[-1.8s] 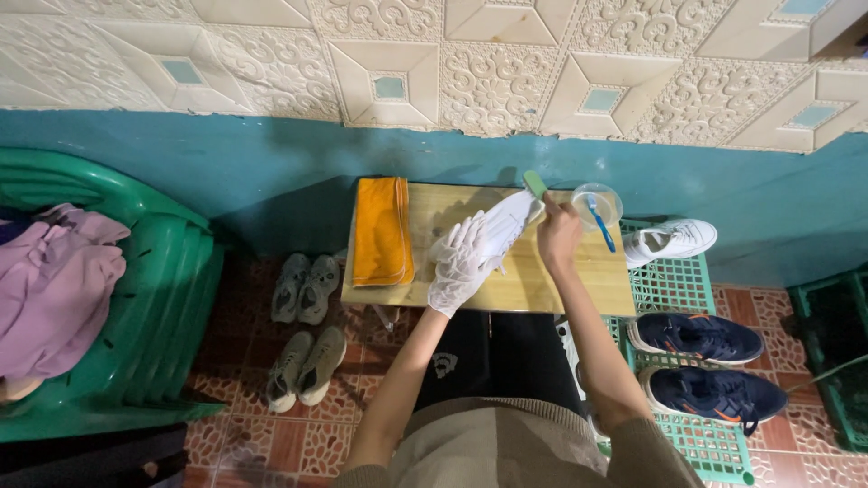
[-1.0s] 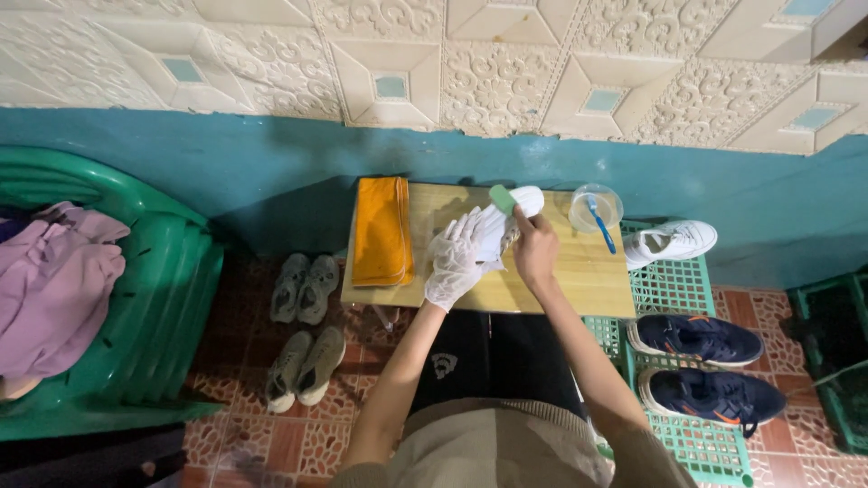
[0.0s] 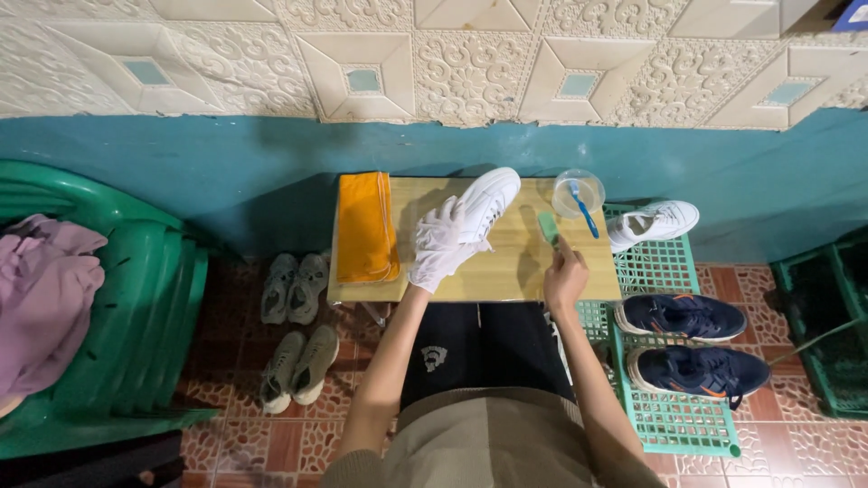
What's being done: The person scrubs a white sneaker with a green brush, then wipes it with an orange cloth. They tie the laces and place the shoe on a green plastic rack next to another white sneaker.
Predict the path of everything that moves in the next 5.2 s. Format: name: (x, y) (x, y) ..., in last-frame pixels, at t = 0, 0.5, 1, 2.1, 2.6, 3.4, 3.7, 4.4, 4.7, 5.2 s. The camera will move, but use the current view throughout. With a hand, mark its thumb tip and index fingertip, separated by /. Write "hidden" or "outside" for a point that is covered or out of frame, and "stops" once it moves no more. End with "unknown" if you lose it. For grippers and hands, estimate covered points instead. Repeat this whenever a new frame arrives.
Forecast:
white sneaker: (477, 210) (484, 235) (488, 235) (485, 233) (485, 233) (505, 244) (496, 236) (487, 247) (487, 247) (488, 240)
green brush: (549, 229) (536, 211) (518, 193) (569, 193) stops
orange cloth: (366, 226) (366, 226) (366, 226) (366, 226) (361, 226) (485, 198) (475, 179) (480, 202) (501, 192) (493, 201)
left hand: (490, 250)/(460, 200) (485, 223)/(468, 219) (492, 208)/(471, 200) (537, 197)/(528, 172) (376, 223)/(364, 201) (500, 212)/(491, 184) (484, 178)/(478, 160) (474, 208)/(473, 201) (478, 168)/(496, 164) (498, 225)/(460, 196)
right hand: (560, 252)/(560, 235) (543, 235)/(543, 219) (519, 229)/(527, 202) (583, 212)/(581, 208) (516, 222)/(532, 191) (523, 246)/(514, 236) (521, 252)/(512, 242) (500, 225)/(507, 197) (484, 185)/(499, 138) (495, 193)/(458, 167)

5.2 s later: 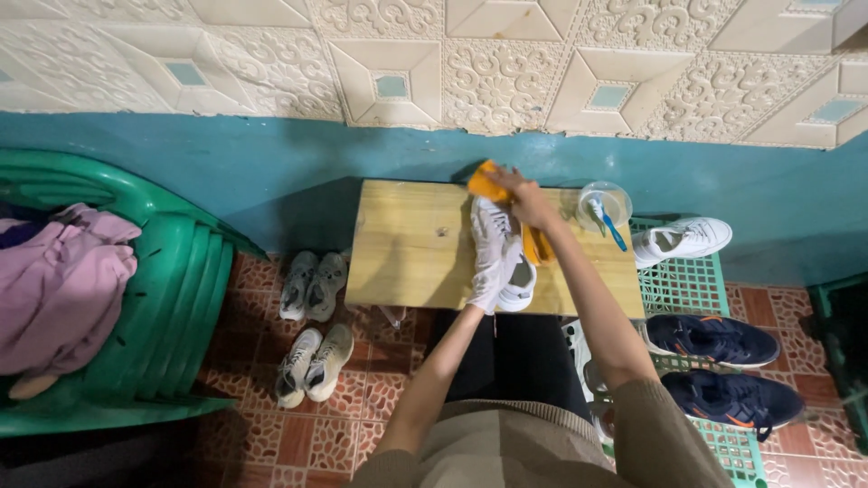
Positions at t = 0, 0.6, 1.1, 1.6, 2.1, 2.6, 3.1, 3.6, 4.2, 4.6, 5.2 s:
orange cloth: (515, 210) (540, 250) (512, 214) (552, 260) (522, 216) (537, 238) (527, 221) (549, 263) (528, 223) (547, 257) (559, 265)
left hand: (519, 234)/(481, 203) (495, 222)/(484, 198) (502, 228)/(486, 200) (499, 222)/(487, 197) (502, 223)/(485, 196) (502, 225)/(485, 199) (505, 223)/(489, 199) (497, 225)/(483, 200) (499, 224)/(485, 197) (496, 222)/(483, 197) (488, 211)/(474, 195)
right hand: (517, 202)/(480, 174) (533, 233)/(508, 221) (491, 197)/(481, 180) (538, 240)/(518, 221) (499, 198)/(489, 180) (513, 223)/(498, 209) (505, 204)/(492, 186) (534, 242)/(515, 222) (510, 203)/(499, 178) (537, 236)/(517, 212) (529, 254)/(513, 226)

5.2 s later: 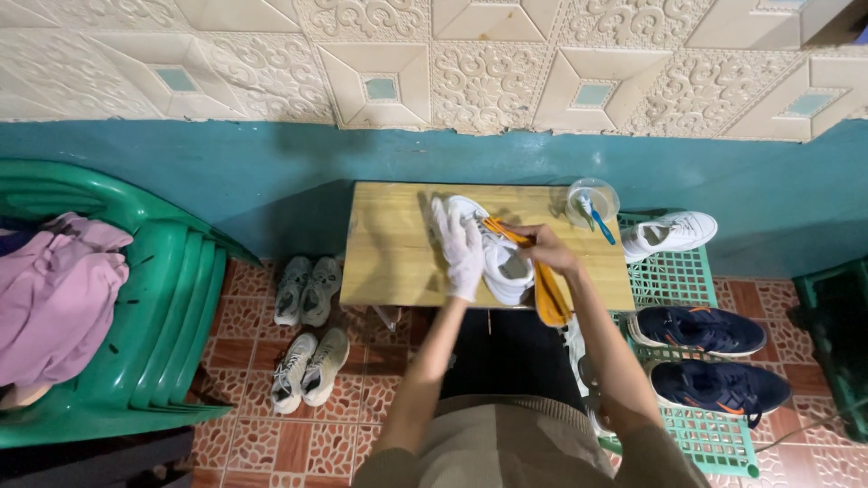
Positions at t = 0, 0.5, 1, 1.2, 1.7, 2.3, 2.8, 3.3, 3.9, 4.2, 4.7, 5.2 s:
white sneaker: (491, 249) (480, 232) (477, 220) (476, 228) (479, 226) (479, 225) (480, 226) (477, 229) (479, 236) (476, 243) (459, 243) (463, 245)
orange cloth: (541, 271) (546, 232) (522, 241) (515, 250) (491, 283) (499, 250) (481, 295) (491, 257) (512, 253) (533, 261) (518, 299) (502, 279)
left hand: (471, 219)/(456, 203) (468, 241)/(460, 201) (478, 236)/(453, 212) (478, 235)/(456, 213) (477, 238)/(454, 218) (479, 243)/(458, 219) (472, 243)/(458, 220) (478, 248)/(460, 221) (478, 260)/(469, 230) (463, 256)/(468, 223) (443, 216)/(415, 204) (477, 232)/(437, 204)
right hand: (513, 261)/(496, 234) (534, 209)/(534, 187) (528, 216)/(545, 179) (517, 230)/(543, 193) (482, 262)/(506, 222) (505, 230)/(527, 194) (475, 278)/(488, 234) (499, 238)/(520, 201) (523, 219)/(535, 196) (546, 219)/(541, 216) (505, 256)/(501, 255) (474, 222)/(470, 218)

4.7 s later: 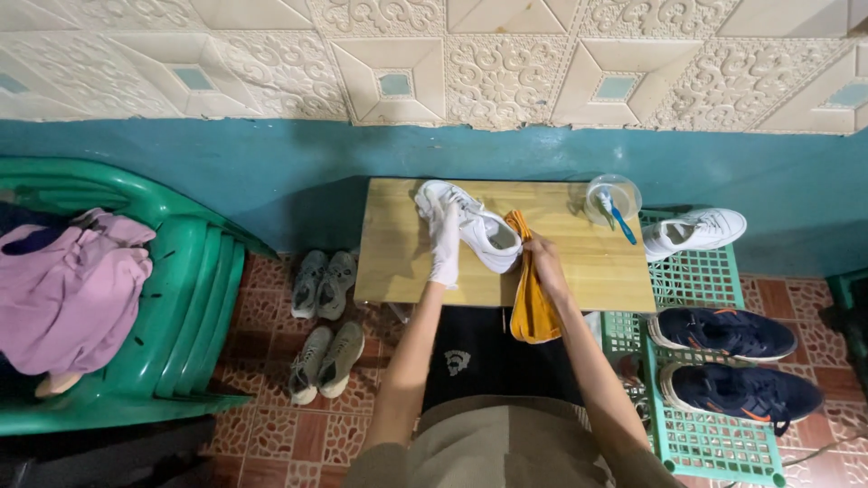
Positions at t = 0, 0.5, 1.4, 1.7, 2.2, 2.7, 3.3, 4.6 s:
white sneaker: (471, 226) (475, 228) (493, 232) stops
orange cloth: (530, 282) (513, 260) (521, 254) stops
left hand: (455, 199)/(427, 188) (489, 215)/(449, 188) (488, 228)/(481, 214) (485, 225)/(485, 218) (476, 211)/(460, 207) (426, 202)/(426, 193) (504, 202)/(506, 196) (495, 194)/(491, 185)
right hand: (518, 240)/(514, 240) (486, 204)/(482, 201) (514, 217)/(526, 196) (499, 220)/(503, 216) (526, 217)/(529, 211) (543, 213)/(550, 208) (505, 195)/(504, 192) (502, 207)/(499, 175)

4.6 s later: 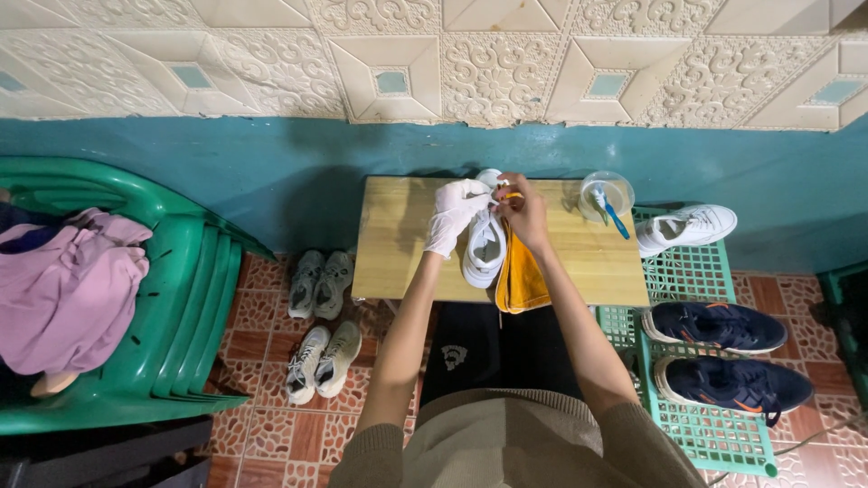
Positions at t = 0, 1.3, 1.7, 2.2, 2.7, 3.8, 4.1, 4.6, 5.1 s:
left hand: (492, 195)/(488, 185) (495, 198)/(494, 197) (486, 202)/(487, 201) (457, 212)/(458, 212) (412, 205)/(414, 204) (469, 205)/(471, 209) (464, 216)/(470, 214) (493, 204)/(486, 198) (492, 196)/(483, 192)
right hand: (499, 207)/(496, 175) (494, 202)/(497, 200) (495, 208)/(499, 205) (519, 219)/(524, 216) (546, 221)/(551, 220) (505, 225)/(509, 224) (507, 229)/(511, 231) (493, 217)/(493, 213) (491, 210)/(491, 210)

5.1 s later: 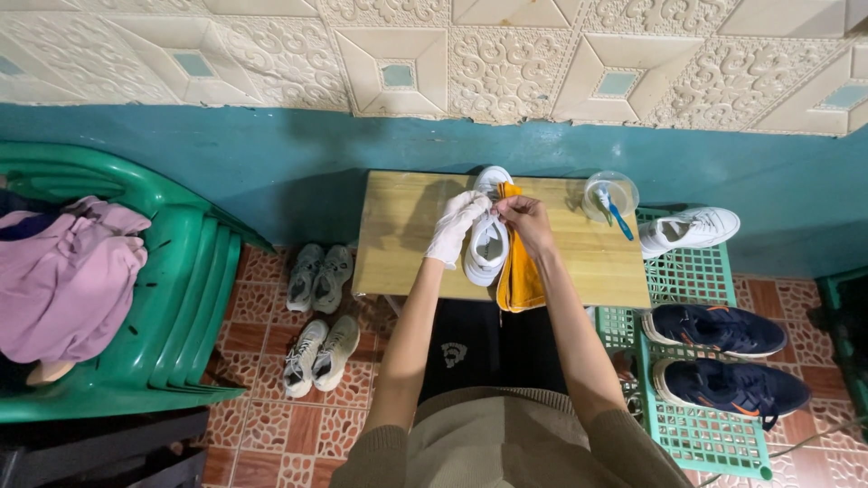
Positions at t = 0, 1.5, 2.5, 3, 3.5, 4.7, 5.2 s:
left hand: (496, 192)/(487, 188) (477, 199)/(472, 202) (499, 201)/(495, 193) (500, 200)/(493, 194) (496, 205)/(496, 200) (500, 208)/(501, 201) (503, 203)/(502, 197)
right hand: (495, 207)/(495, 206) (509, 225)/(507, 221) (499, 207)/(499, 205) (498, 207)/(498, 207) (494, 207)/(500, 197) (489, 217)/(493, 203) (490, 216)/(488, 205)

